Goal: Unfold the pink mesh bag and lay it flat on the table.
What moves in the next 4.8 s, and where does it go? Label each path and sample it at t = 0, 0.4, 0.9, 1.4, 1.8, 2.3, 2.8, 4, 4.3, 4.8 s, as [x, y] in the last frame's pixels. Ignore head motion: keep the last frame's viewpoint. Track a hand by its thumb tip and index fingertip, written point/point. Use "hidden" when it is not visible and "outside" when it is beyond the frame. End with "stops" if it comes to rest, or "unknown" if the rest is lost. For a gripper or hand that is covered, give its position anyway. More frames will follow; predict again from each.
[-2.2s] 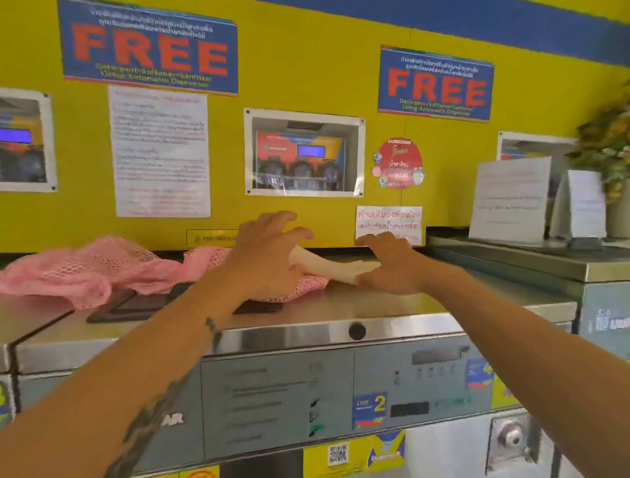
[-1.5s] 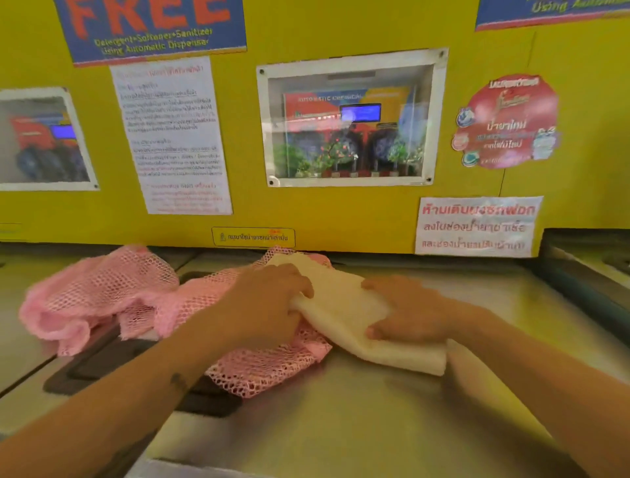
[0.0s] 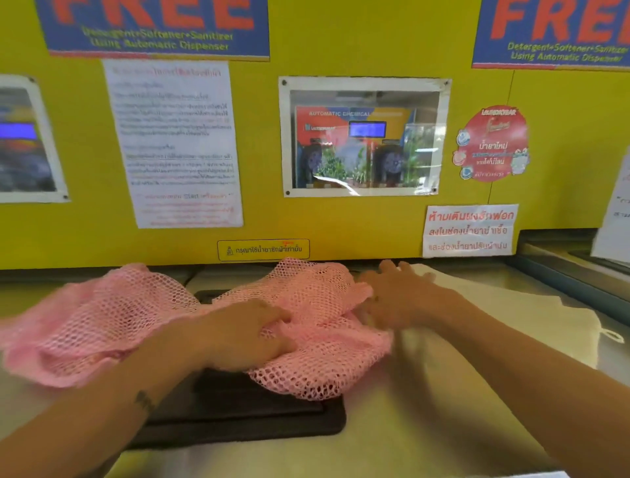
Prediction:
pink mesh bag: [307, 330] [300, 318] [392, 241] [481, 281] [471, 283] stops
pink mesh bag: [98, 320] [98, 320] [98, 320] [98, 320] [98, 320] [102, 321] [172, 309] [251, 380] [269, 337] [252, 366]
left hand: [299, 342]/[299, 313] [283, 310]/[295, 299] [381, 247]/[388, 210] [414, 283]/[425, 263] [237, 294]/[252, 278] [79, 369]/[101, 358] [93, 294]/[118, 295] [248, 319]/[265, 300] [234, 296]/[238, 300] [240, 318]/[245, 300]
right hand: [365, 311]/[360, 281] [319, 290]/[323, 254] [418, 230]/[406, 202] [497, 316]/[473, 266] [348, 304]/[315, 251] [171, 350]/[147, 323] [294, 252]/[280, 242] [298, 324]/[278, 318] [319, 280]/[303, 278] [283, 317]/[264, 308]

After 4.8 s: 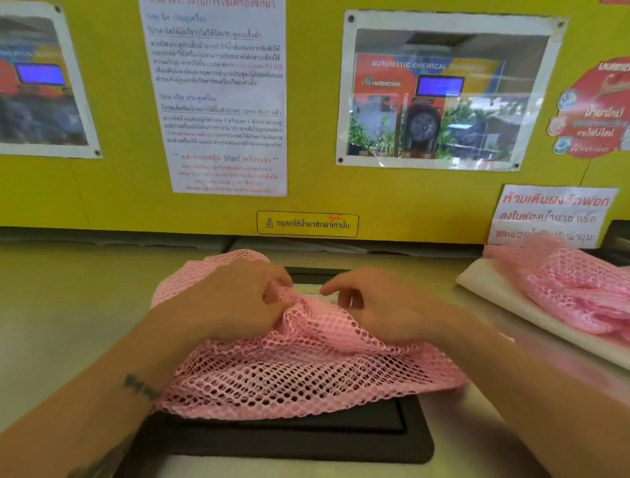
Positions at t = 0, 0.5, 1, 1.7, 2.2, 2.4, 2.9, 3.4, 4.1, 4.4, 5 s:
pink mesh bag: [300, 355] [326, 336] [326, 338] [332, 349] [326, 346] [330, 347] [319, 352] [322, 337] [323, 334] [314, 341] [343, 380]
left hand: [292, 303]/[296, 282] [282, 287]/[288, 255] [287, 280]/[289, 260] [286, 290]/[300, 285] [290, 296]/[284, 290] [304, 273]/[288, 297] [307, 293]/[304, 269] [254, 294]/[264, 267] [370, 354]/[376, 331] [395, 409]/[400, 410] [328, 345]/[336, 330]
right hand: [339, 305]/[317, 292] [430, 244]/[424, 224] [412, 250]/[392, 237] [394, 305]/[366, 299] [385, 271]/[386, 274] [400, 246]/[381, 244] [389, 251]/[380, 255] [399, 251]/[392, 247] [435, 310]/[421, 284] [511, 427]/[464, 375] [435, 327]/[421, 309]

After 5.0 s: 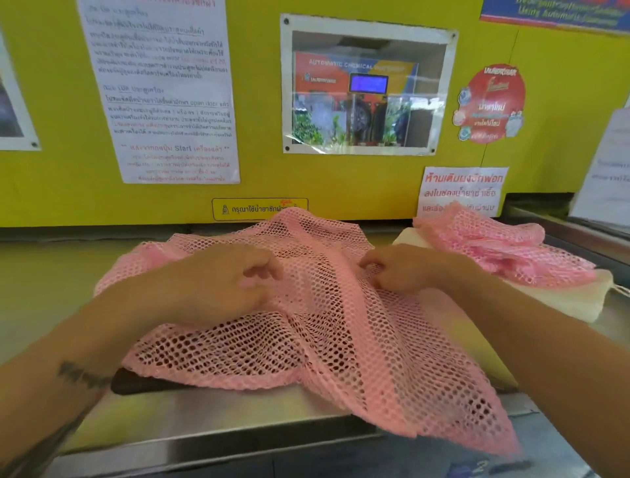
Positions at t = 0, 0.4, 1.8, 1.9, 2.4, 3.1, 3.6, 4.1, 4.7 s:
pink mesh bag: [295, 320] [285, 323] [216, 335] [219, 332] [217, 346] [237, 344] [214, 321] [222, 330] [259, 329]
left hand: [280, 294]/[288, 284] [232, 285]/[243, 268] [119, 254]/[104, 262] [143, 271]/[126, 280] [143, 257]/[154, 249] [179, 269]/[186, 271] [87, 198]/[92, 184] [133, 280]/[124, 264] [201, 289]/[196, 266]
right hand: [371, 280]/[362, 270] [302, 292]/[297, 269] [212, 256]/[193, 243] [209, 269]/[195, 255] [186, 222]/[162, 207] [217, 226]/[212, 223] [230, 221]/[224, 198] [228, 273]/[249, 248] [319, 273]/[332, 254]

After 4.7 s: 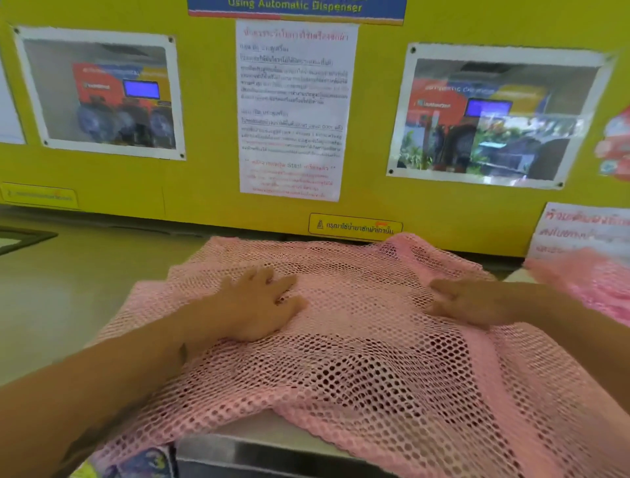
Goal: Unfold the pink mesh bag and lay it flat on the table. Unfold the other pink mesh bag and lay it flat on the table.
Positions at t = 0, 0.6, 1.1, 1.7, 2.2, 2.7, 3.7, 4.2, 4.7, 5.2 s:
pink mesh bag: [588, 281] [588, 281] [588, 281] [588, 281] [588, 281] [588, 281] [588, 281] outside [607, 265] [603, 299]
pink mesh bag: [335, 345] [342, 354] [333, 354] [309, 372] stops
left hand: [304, 301]/[295, 276] [382, 362]/[380, 320] [278, 350]/[282, 314] [192, 314]/[198, 304] [262, 301]/[251, 287] [289, 301]/[284, 284] [609, 319]/[614, 307] outside [588, 180]/[623, 179] [495, 219]/[513, 226]
right hand: [420, 305]/[427, 285] [441, 311]/[438, 286] [393, 348]/[371, 295] [324, 383]/[291, 315] [363, 330]/[349, 284] [409, 317]/[400, 284] outside/[602, 273] outside outside outside

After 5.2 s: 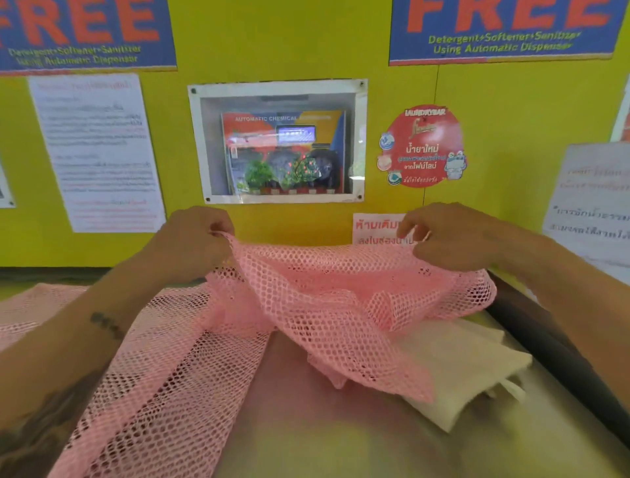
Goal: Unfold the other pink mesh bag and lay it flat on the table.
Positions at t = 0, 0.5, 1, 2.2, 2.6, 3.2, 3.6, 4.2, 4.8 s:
pink mesh bag: [349, 306] [325, 273] [372, 372] hidden [334, 349] [101, 369] outside outside outside
left hand: [216, 243]/[235, 248] [247, 208]/[251, 221] [347, 272]/[344, 273] unknown
right hand: [403, 258]/[390, 248] [426, 256]/[398, 248] [526, 211]/[479, 210] unknown

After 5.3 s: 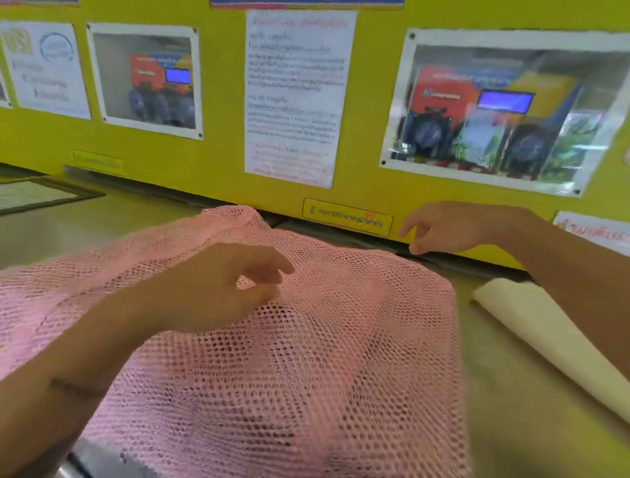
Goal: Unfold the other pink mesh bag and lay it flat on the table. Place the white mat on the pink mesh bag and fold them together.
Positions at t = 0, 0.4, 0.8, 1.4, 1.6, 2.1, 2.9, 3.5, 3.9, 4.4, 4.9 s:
pink mesh bag: [256, 345] [263, 348] [278, 356] [314, 387] [307, 382] [263, 332] [136, 297] [137, 303] stops
left hand: [282, 286]/[298, 270] [367, 335]/[358, 309] [514, 393]/[452, 345] [436, 358]/[437, 359] [413, 330]/[435, 356] [213, 341]/[232, 339] outside/[27, 226] [143, 265]/[152, 249] [192, 251]/[201, 237] [476, 300]/[497, 290] outside
right hand: [408, 248]/[398, 237] [434, 286]/[417, 272] [455, 278]/[435, 260] [473, 378]/[412, 322] [436, 305]/[421, 304] [342, 188]/[327, 195] [210, 190]/[209, 192] [206, 236]/[206, 223] [296, 235]/[285, 212] [564, 296]/[529, 263] outside/[579, 308]

